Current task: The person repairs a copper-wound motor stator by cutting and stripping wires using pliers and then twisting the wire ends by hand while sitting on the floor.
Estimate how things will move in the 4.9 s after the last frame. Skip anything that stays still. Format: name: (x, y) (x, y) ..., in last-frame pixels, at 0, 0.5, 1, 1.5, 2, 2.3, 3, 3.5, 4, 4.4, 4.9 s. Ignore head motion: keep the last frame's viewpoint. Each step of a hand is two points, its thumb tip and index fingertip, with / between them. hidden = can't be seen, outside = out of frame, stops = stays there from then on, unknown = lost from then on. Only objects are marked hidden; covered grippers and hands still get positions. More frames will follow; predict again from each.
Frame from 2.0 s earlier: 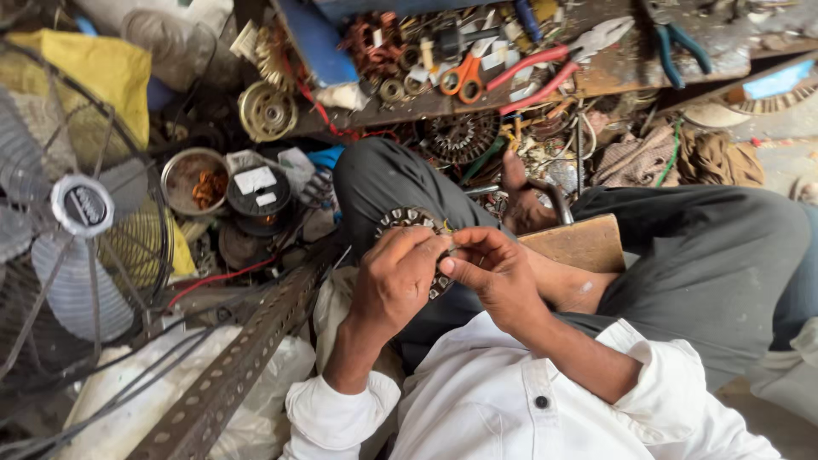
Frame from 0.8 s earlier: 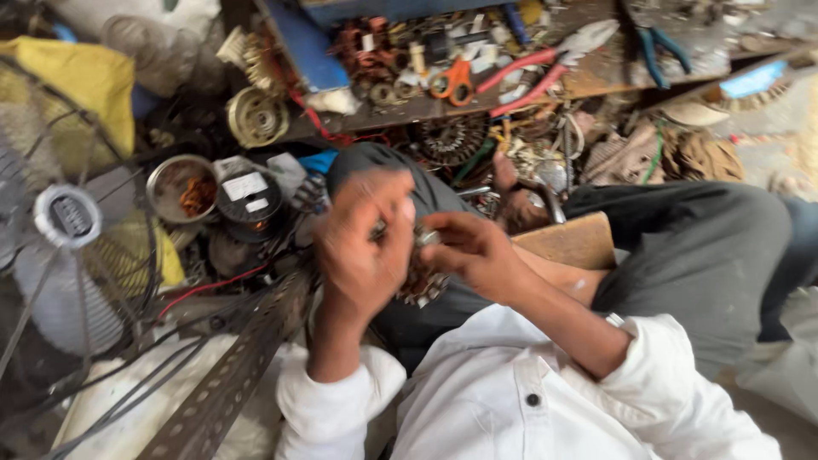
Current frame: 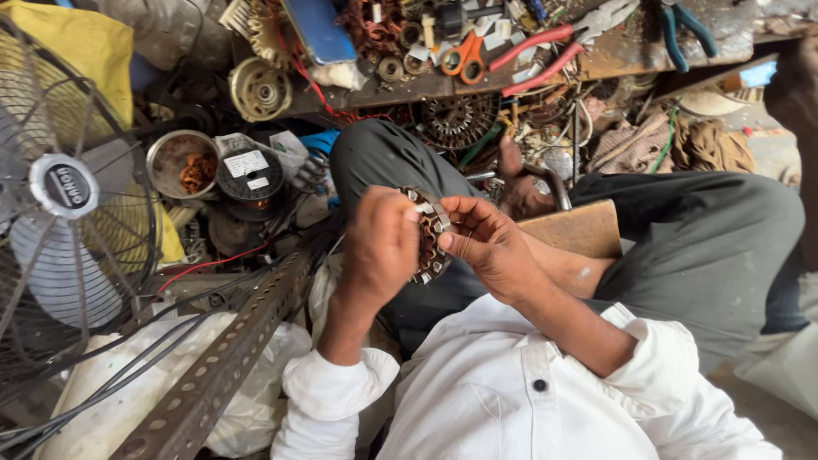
copper-wound motor stator: (423, 235) (415, 233) (408, 225) (418, 231) (410, 250) (405, 233) (411, 238) (410, 240) (401, 227) (410, 230) (405, 238)
small white insulation strip: hidden hidden hidden hidden hidden hidden hidden hidden (425, 231) (398, 227) hidden
left hand: (412, 205)/(407, 204) (443, 72)/(435, 32) (428, 233)/(440, 222) (401, 211)/(401, 208) (435, 92)/(440, 59) (407, 227)/(412, 212) (398, 213)/(395, 211) (414, 112)/(409, 90) (420, 246)/(430, 235) (392, 221)/(390, 218) (439, 65)/(439, 51)
right hand: (446, 241)/(444, 210) (447, 244)/(451, 223) (437, 255)/(439, 225) (435, 261)/(443, 218) (426, 249)/(417, 213) (431, 245)/(433, 209) (433, 256)/(437, 221) (436, 260)/(443, 231) (431, 260)/(435, 237) (426, 265)/(432, 225) (429, 255)/(429, 220)

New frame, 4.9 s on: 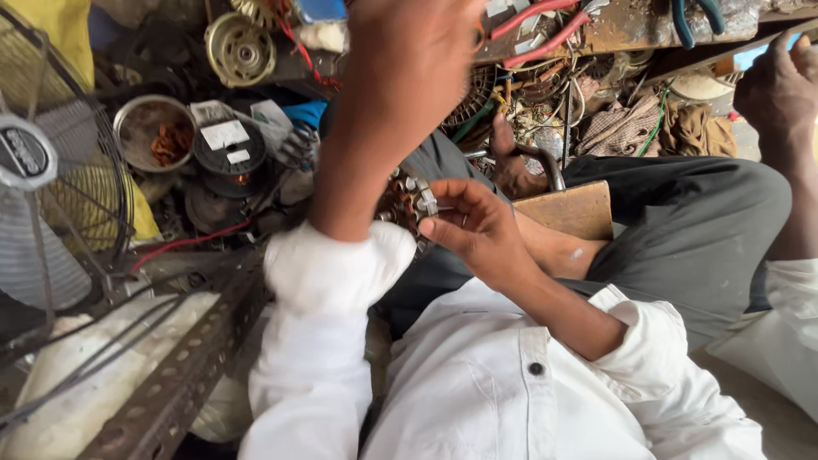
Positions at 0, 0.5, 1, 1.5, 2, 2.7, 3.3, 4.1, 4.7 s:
copper-wound motor stator: (405, 208) (409, 217) (412, 217) (412, 222) (438, 237) (507, 231) (522, 225) (532, 223) (524, 226)
left hand: (455, 16)/outside (390, 200)/(390, 185) (412, 211)/(410, 194) (428, 227)/(427, 214) (461, 269)/(444, 195) (527, 261)/(557, 197) (529, 252)/(584, 203) (528, 266)/(572, 191) (522, 252)/(557, 191)
right hand: (429, 227)/(431, 192) (441, 236)/(441, 202) (447, 249)/(443, 202) (455, 269)/(452, 220) (468, 280)/(462, 228) (509, 280)/(518, 236) (531, 248)/(526, 229) (552, 244)/(564, 225) (540, 238)/(562, 220)

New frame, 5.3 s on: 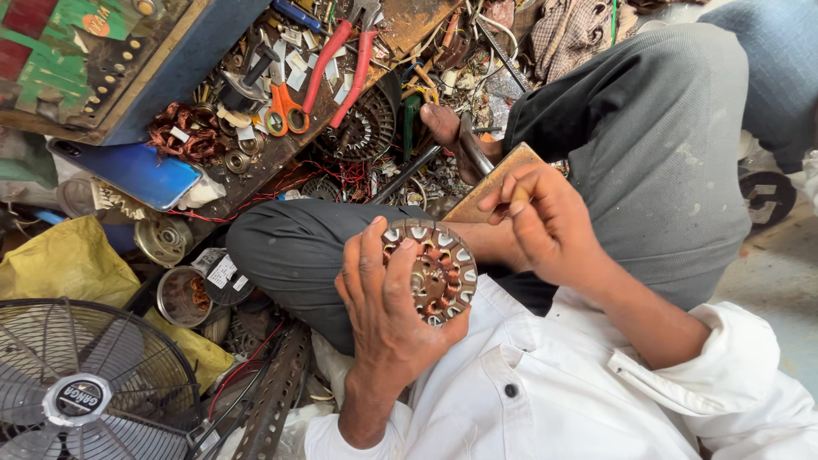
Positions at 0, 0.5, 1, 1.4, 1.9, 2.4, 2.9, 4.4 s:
copper-wound motor stator: (428, 271) (373, 301) (328, 323) (291, 318) (311, 287) (324, 281) (310, 298) (313, 278)
left hand: (462, 297)/(409, 242) (433, 316)/(327, 286) (394, 338)/(273, 309) (349, 339)/(240, 296) (310, 305)/(282, 287) (351, 299)/(298, 275) (366, 302)/(263, 269) (294, 312)/(282, 219)
right hand: (512, 208)/(511, 208) (438, 156)/(459, 159) (175, 110)/(138, 76) (275, 246)/(254, 213) (350, 264)/(340, 247) (352, 232)/(350, 230) (348, 79)/(342, 41) (383, 372)/(347, 310)

